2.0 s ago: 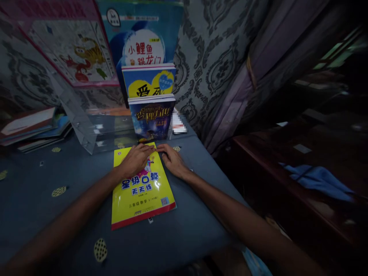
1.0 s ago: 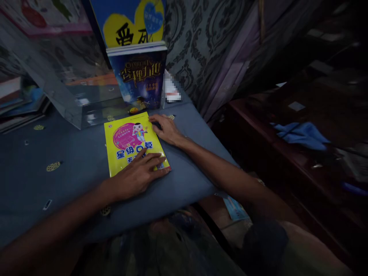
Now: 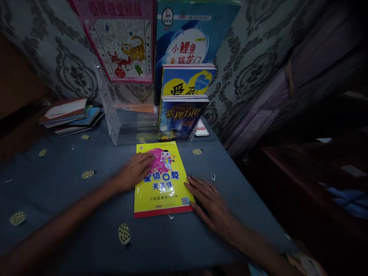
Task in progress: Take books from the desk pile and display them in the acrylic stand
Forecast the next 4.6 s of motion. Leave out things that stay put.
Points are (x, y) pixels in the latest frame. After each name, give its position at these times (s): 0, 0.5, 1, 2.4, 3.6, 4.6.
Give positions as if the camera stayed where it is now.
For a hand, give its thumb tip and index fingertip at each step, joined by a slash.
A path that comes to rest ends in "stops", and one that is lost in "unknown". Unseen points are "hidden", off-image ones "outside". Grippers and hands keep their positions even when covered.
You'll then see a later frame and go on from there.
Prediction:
yellow math workbook: (161, 175) (160, 175) (160, 174) (134, 188) (140, 188) (138, 187)
left hand: (151, 167)/(155, 158) (142, 158)/(144, 149) (142, 158)/(144, 149) (169, 183)/(163, 178) (166, 174)/(163, 182) (161, 173)/(164, 171)
right hand: (191, 203)/(182, 183) (146, 198)/(138, 182) (148, 209)/(139, 191) (181, 160)/(172, 160) (188, 157)/(177, 154) (176, 173)/(166, 169)

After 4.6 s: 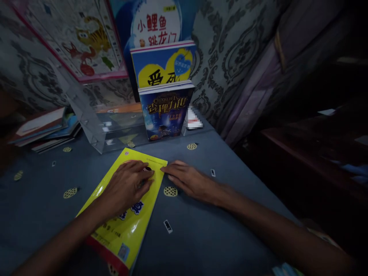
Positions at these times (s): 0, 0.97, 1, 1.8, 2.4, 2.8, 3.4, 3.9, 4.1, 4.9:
yellow math workbook: (125, 201) (143, 178) (143, 178) (143, 180) (144, 179) (143, 180) (143, 182) (143, 184) (144, 182) (141, 186)
left hand: (151, 179)/(155, 175) (156, 170)/(162, 160) (158, 174)/(163, 164) (169, 220)/(173, 212) (172, 220)/(175, 213) (157, 205)/(164, 187) (142, 184)/(142, 162) (153, 211)/(154, 182) (152, 210)/(154, 182) (126, 175)/(120, 157)
right hand: (168, 176)/(156, 174) (159, 155)/(155, 145) (159, 155)/(155, 145) (160, 160)/(159, 148) (173, 205)/(162, 174) (176, 213)/(162, 173) (175, 215)/(162, 173) (149, 187)/(141, 171) (139, 167)/(135, 156) (152, 197)/(161, 169)

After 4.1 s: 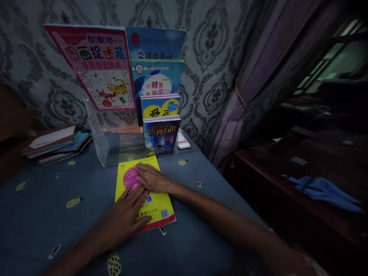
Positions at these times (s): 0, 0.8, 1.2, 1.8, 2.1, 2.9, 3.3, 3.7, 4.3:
yellow math workbook: (143, 192) (140, 194) (140, 197) (143, 184) (144, 182) (149, 200) (148, 199) (148, 201) (134, 167)
left hand: (149, 217)/(151, 191) (128, 184)/(122, 169) (128, 185)/(127, 181) (124, 177)/(128, 163) (123, 187)/(134, 176) (136, 222)/(146, 203) (135, 222)/(145, 202) (133, 218)/(142, 203) (104, 174)/(116, 169)
right hand: (139, 178)/(135, 169) (150, 203)/(157, 180) (151, 205)/(156, 182) (164, 177)/(161, 173) (168, 169)/(165, 166) (126, 182)/(124, 171) (148, 201)/(147, 181) (180, 271)/(163, 222) (159, 173)/(154, 170)

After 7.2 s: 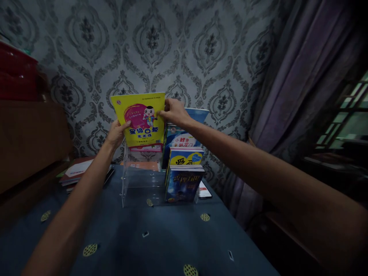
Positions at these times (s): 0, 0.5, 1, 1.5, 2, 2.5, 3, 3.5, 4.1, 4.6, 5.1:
yellow math workbook: (141, 121) (145, 127) (146, 128) (145, 128) (146, 127) stops
orange-brown and white picture puzzle book: (78, 169) (78, 169) (78, 169) (78, 169) (78, 169) (78, 169) (83, 169) (77, 196) (129, 270) (159, 266) (162, 243)
left hand: (132, 122)/(131, 116) (133, 115)/(131, 111) (131, 114)/(137, 118) (132, 118)/(138, 123) (133, 122)/(136, 124) (104, 160)/(97, 158) (88, 178)/(92, 173) (84, 212)/(90, 210) outside (176, 271)/(170, 262) (153, 238)/(163, 220)

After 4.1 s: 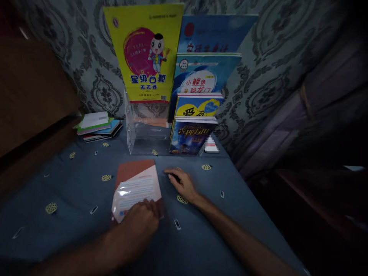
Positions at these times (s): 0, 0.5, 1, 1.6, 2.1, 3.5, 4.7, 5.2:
orange-brown and white picture puzzle book: (137, 192) (163, 192) (163, 180) (164, 202) (171, 206) (183, 202) (182, 202) (178, 202)
left hand: (141, 221)/(155, 209) (172, 197)/(168, 192) (156, 176)/(166, 165) (155, 175)/(159, 167) (147, 168)/(154, 161) (176, 180)/(184, 173) (165, 189)/(173, 180) (143, 192)/(154, 187)
right hand: (169, 175)/(163, 173) (174, 179)/(166, 175) (179, 186)/(172, 177) (174, 196)/(168, 190) (156, 186)/(150, 177) (185, 165)/(177, 160) (183, 172)/(177, 164) (179, 176)/(173, 167)

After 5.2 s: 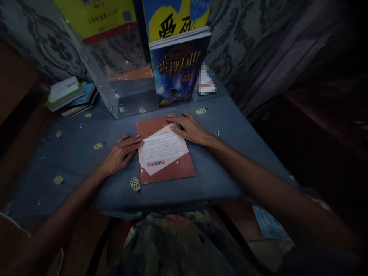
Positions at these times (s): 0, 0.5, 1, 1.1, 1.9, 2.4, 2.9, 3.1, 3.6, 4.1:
orange-brown and white picture puzzle book: (164, 147) (163, 148) (162, 148) (162, 148) (165, 164) (175, 184) (158, 117) (160, 131) (165, 142) (166, 144)
left hand: (136, 150)/(146, 144) (135, 191)/(149, 182) (134, 192)/(147, 184) (134, 190)/(148, 183) (148, 219)/(155, 178) (139, 206)/(150, 184) (125, 120)/(138, 118) (133, 123)/(140, 122) (141, 131)/(145, 124) (139, 123)/(143, 115)
right hand: (171, 128)/(164, 120) (171, 127)/(163, 120) (134, 201)/(135, 166) (147, 195)/(145, 162) (184, 205)/(178, 176) (220, 206)/(203, 185) (186, 132)/(181, 134) (184, 137)/(183, 143) (184, 136)/(185, 140) (143, 134)/(141, 133)

